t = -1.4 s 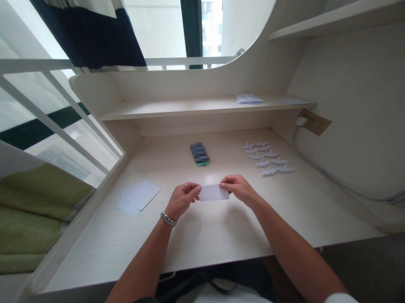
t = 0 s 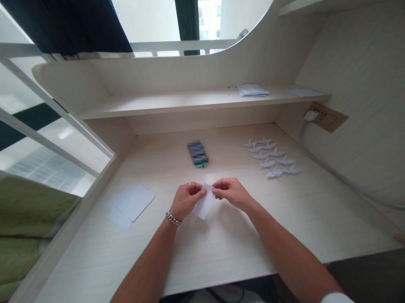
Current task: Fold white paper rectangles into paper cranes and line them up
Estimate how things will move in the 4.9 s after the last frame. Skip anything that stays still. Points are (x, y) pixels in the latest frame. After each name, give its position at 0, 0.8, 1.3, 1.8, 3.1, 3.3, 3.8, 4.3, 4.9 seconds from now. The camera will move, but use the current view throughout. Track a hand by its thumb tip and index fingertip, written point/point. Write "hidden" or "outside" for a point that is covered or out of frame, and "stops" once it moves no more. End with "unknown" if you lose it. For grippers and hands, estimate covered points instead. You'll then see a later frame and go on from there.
left hand: (209, 191)/(206, 192) (207, 193)/(207, 193) (209, 196)/(210, 198) (208, 196)/(209, 196) (206, 191)/(207, 190) (198, 184)/(201, 182) (209, 194)/(206, 191) (208, 194)/(206, 193) (208, 195)/(207, 195)

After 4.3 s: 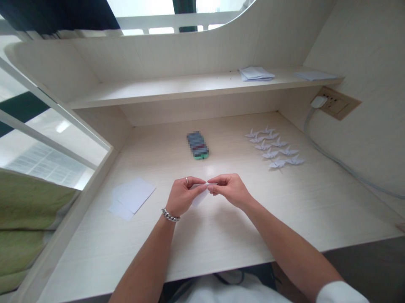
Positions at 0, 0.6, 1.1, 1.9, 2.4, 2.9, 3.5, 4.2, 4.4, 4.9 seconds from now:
left hand: (208, 186)/(205, 185) (208, 187)/(207, 187) (207, 186)/(207, 188) (205, 185)/(205, 186) (205, 186)/(204, 187) (203, 186)/(204, 188) (206, 188)/(204, 191) (199, 175)/(200, 184) (201, 177)/(201, 184) (206, 185)/(206, 189)

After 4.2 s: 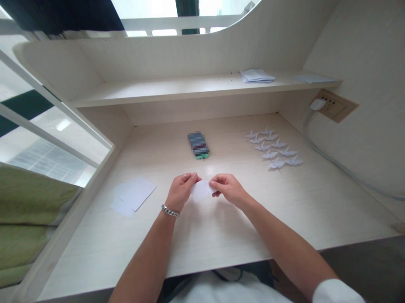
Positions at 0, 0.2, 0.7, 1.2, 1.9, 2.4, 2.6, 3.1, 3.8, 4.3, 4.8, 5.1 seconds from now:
folded white paper: (202, 190) (203, 189) (206, 193) (196, 183) (207, 192) (198, 186) (201, 184) (206, 179) (207, 190) stops
left hand: (200, 174)/(200, 183) (201, 175)/(201, 183) (206, 183)/(206, 188) (195, 176)/(193, 179) (208, 184)/(208, 188) (200, 178)/(198, 180) (192, 171)/(198, 176) (205, 182)/(201, 178) (204, 185)/(204, 184) (207, 185)/(205, 179) stops
right hand: (208, 183)/(211, 188) (208, 183)/(211, 187) (207, 184)/(210, 189) (216, 182)/(217, 185) (212, 187)/(212, 190) (213, 183)/(210, 174) (211, 181)/(211, 178) (209, 182)/(207, 182) (214, 186)/(210, 182) (208, 187)/(208, 184) stops

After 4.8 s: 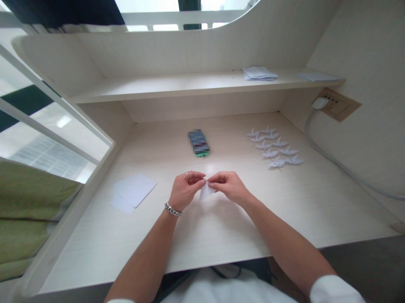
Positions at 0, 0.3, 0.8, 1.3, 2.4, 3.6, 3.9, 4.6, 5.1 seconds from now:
left hand: (207, 182)/(205, 177) (207, 181)/(204, 177) (206, 179)/(203, 176) (204, 177)/(204, 175) (206, 181)/(208, 179) (206, 182)/(210, 184) (205, 183)/(210, 182) (205, 181)/(207, 185) (206, 182)/(207, 186)
right hand: (208, 186)/(207, 183) (207, 186)/(207, 182) (207, 195)/(205, 180) (213, 171)/(211, 181) (210, 181)/(208, 176) stops

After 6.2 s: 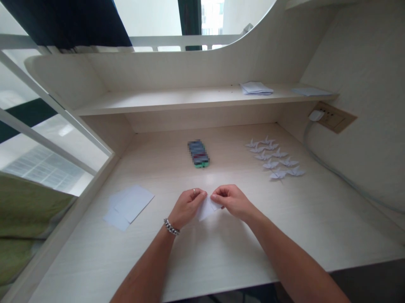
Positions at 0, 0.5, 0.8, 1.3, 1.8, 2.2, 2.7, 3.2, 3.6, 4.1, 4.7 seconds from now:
folded white paper: (208, 207) (206, 205) (206, 209) (203, 205) (198, 198) (203, 201) (203, 202) (200, 198) (202, 202) stops
left hand: (208, 194)/(207, 202) (208, 193)/(205, 199) (211, 196)/(207, 201) (203, 189)/(203, 196) (198, 189)/(195, 193) (204, 192)/(201, 197) (204, 192)/(201, 197) (199, 188)/(196, 193) (205, 193)/(203, 197) stops
right hand: (210, 197)/(212, 202) (210, 196)/(214, 202) (210, 197)/(213, 204) (210, 198)/(214, 204) (219, 187)/(220, 192) (212, 193)/(215, 201) (213, 195)/(217, 200) (217, 188)/(218, 192) (214, 193)/(216, 199) stops

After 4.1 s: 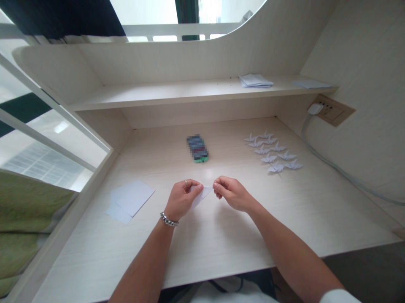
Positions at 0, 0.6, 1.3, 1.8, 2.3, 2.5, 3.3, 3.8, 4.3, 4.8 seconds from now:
folded white paper: (201, 195) (203, 195) (203, 196) (202, 193) (212, 203) (216, 200) (211, 193) (207, 194) (203, 189) (202, 184)
left hand: (204, 186)/(202, 189) (205, 186)/(204, 190) (206, 187)/(203, 193) (204, 186)/(203, 190) (204, 198)/(204, 201) (202, 194)/(202, 197) (208, 194)/(207, 196) (205, 189)/(204, 191) (201, 186)/(200, 189) (199, 182)/(200, 185)
right hand: (212, 185)/(216, 193) (211, 185)/(216, 193) (216, 192)/(215, 196) (212, 185)/(214, 189) (220, 187)/(224, 190) (222, 185)/(226, 189) (213, 190)/(211, 187) (211, 186)/(208, 188) unknown

